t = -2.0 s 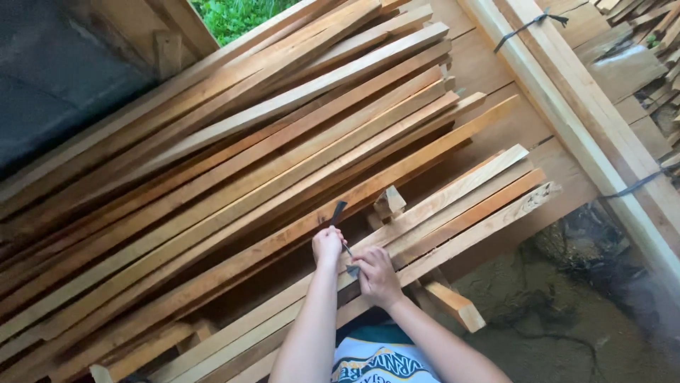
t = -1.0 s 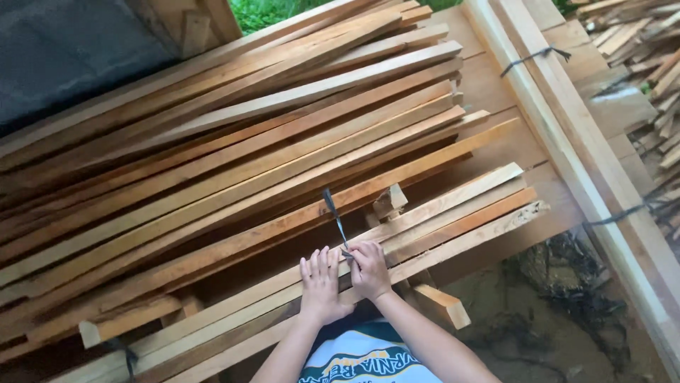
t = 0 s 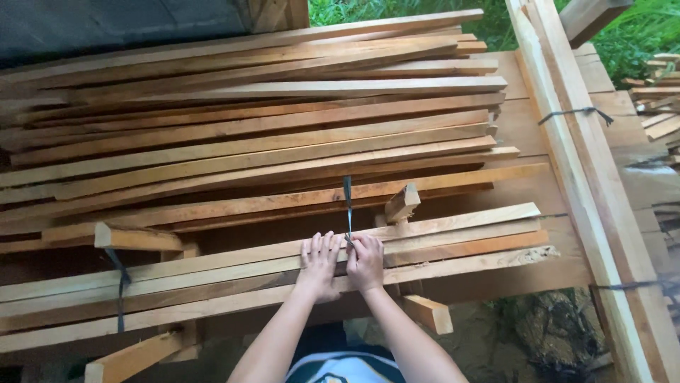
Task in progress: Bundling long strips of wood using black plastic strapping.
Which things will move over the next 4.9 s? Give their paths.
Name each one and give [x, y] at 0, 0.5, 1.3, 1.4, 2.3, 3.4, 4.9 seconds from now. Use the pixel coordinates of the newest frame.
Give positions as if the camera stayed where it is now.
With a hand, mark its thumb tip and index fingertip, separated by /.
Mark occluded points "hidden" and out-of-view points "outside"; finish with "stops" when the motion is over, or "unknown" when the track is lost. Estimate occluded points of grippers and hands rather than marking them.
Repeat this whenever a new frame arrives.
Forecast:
left hand: [337, 296]/[337, 238] [334, 273]/[337, 239] [352, 226]/[356, 237] [351, 226]/[354, 237] [349, 223]/[355, 232] [347, 235]/[352, 245] [344, 220]/[348, 230]
right hand: [349, 246]/[348, 254] [352, 245]/[351, 253] [353, 243]/[349, 241] [355, 247]/[348, 246] [354, 258]/[348, 258] [355, 256]/[346, 254] [344, 238]/[343, 237]

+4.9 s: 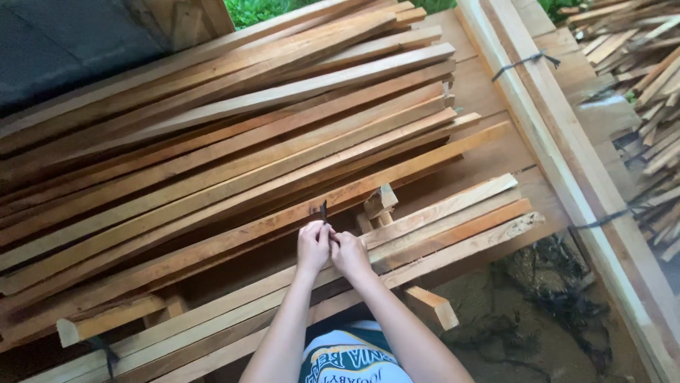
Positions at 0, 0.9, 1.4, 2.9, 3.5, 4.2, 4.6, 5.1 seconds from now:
black plastic strap: [327, 231] [338, 239] [341, 231] [340, 251] [343, 241] stops
left hand: [327, 226]/[333, 236] [336, 246]/[339, 239] [334, 245]/[334, 240] [327, 242]/[328, 239] [341, 239]/[338, 234] [347, 241]/[345, 239] [346, 236]/[345, 238] [339, 244]/[345, 239]
right hand: [331, 243]/[330, 242] [335, 234]/[334, 244] [334, 243]/[331, 236] [346, 263]/[352, 270] [336, 221]/[333, 229] [333, 212]/[331, 224] [333, 210]/[332, 221] [331, 217]/[330, 230]

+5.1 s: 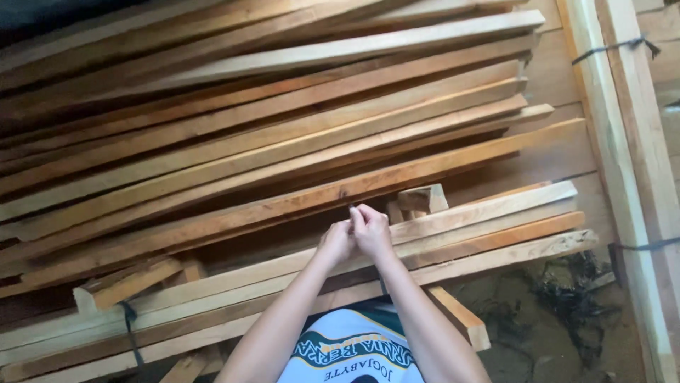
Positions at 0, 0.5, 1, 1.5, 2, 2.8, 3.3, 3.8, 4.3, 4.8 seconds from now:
strapped bundle of wood strips: [285, 293] [285, 293] [285, 293] [285, 293] [283, 295] [268, 290] [253, 289] [247, 298] stops
left hand: [357, 237]/[363, 232] [356, 236]/[365, 230] [363, 236]/[361, 230] [337, 242]/[331, 221] [315, 318]/[277, 277] [299, 316]/[293, 296] [270, 319]/[265, 300] [220, 334]/[242, 343] [195, 323]/[220, 306] [220, 317]/[237, 304]
right hand: [354, 211]/[351, 225] [357, 193]/[356, 192] [358, 210]/[352, 219] [360, 213]/[368, 196] [355, 271]/[375, 238] [349, 298]/[341, 281] [340, 301]/[338, 268] [278, 276]/[304, 252] [266, 272]/[292, 241] [262, 287]/[283, 255]

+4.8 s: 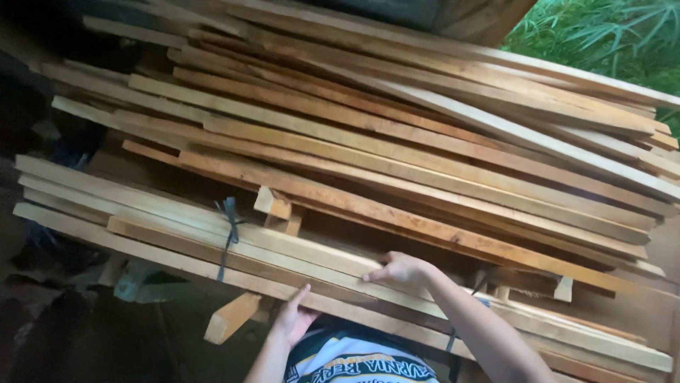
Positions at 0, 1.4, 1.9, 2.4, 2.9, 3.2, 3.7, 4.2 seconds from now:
strapped bundle of wood strips: [331, 285] [339, 302] [327, 303] [310, 298] [318, 298] [326, 297] [357, 320] [357, 322]
left hand: [305, 286]/[313, 284] [256, 286]/[258, 289] [217, 275]/[233, 275] [203, 263]/[229, 261] [185, 259]/[221, 255] [244, 278]/[270, 278] [329, 295]/[339, 302] [356, 297]/[351, 302]
right hand: [365, 282]/[378, 267] [296, 274]/[313, 261] [248, 246]/[259, 248] [218, 233]/[236, 239] [218, 229]/[246, 228] [300, 267]/[294, 255] [398, 302]/[411, 308] [405, 308]/[409, 308]

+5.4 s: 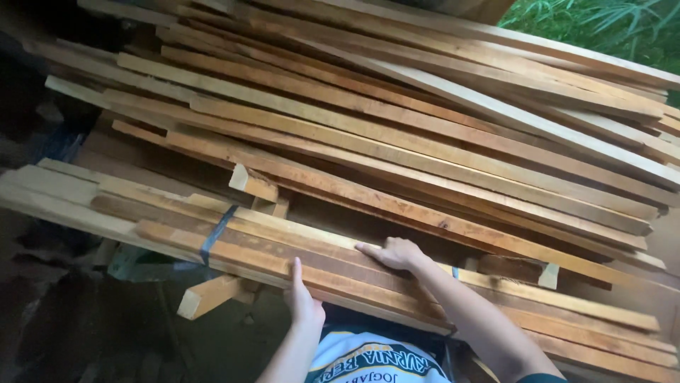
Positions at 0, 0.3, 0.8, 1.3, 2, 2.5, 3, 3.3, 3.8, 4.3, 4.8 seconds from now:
strapped bundle of wood strips: [324, 271] [330, 261] [334, 262] [353, 278] [357, 280] [359, 277] [358, 283] [332, 274] [315, 261] [310, 263] [306, 257]
black plastic strap: [456, 274] [456, 274] [456, 274] [456, 306] [454, 304] [455, 298] [461, 298] stops
left hand: [296, 262]/[299, 270] [280, 258]/[295, 259] [293, 258]/[313, 263] [448, 316]/[441, 265] [438, 324]/[440, 272] [426, 335]/[454, 275] [385, 299]/[378, 267] [215, 254]/[225, 231] [175, 216]/[198, 226] [181, 221]/[202, 223] [182, 216]/[207, 231]
right hand: [359, 246]/[388, 268] [360, 246]/[381, 257] [379, 239]/[389, 239] [450, 335]/[427, 337] [470, 309]/[438, 312] [466, 309]/[443, 314] [422, 332]/[454, 316] [288, 280]/[291, 266] [200, 208]/[232, 205] [186, 209]/[234, 199] [180, 195]/[213, 184]

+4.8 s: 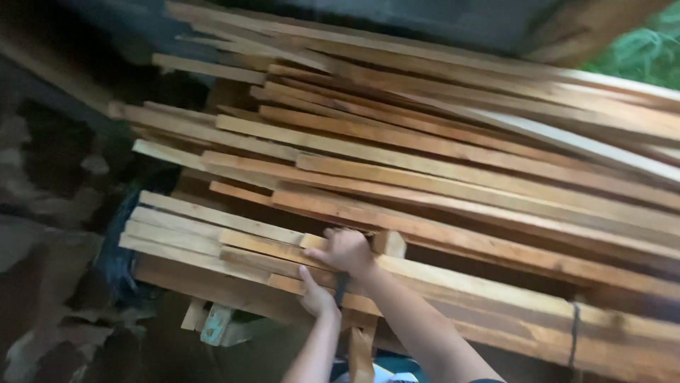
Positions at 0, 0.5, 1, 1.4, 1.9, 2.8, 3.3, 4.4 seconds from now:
strapped bundle of wood strips: [430, 303] [443, 297] [454, 305] [446, 304] [443, 305] [436, 339] [489, 371] [468, 352]
black plastic strap: [575, 334] [575, 334] [575, 334] [575, 334] [575, 334] [575, 334] [575, 334] [577, 378]
left hand: [300, 269]/[314, 280] [312, 307]/[307, 307] [444, 343]/[428, 341] [446, 329]/[434, 339] [451, 333]/[439, 334] [435, 358]/[438, 349] outside [626, 368]/[574, 357]
right hand: [305, 250]/[333, 235] [436, 324]/[441, 287] [490, 321]/[512, 291] [493, 326]/[503, 287] [496, 325]/[497, 286] outside/[515, 348] outside/[574, 380] outside/[602, 372]

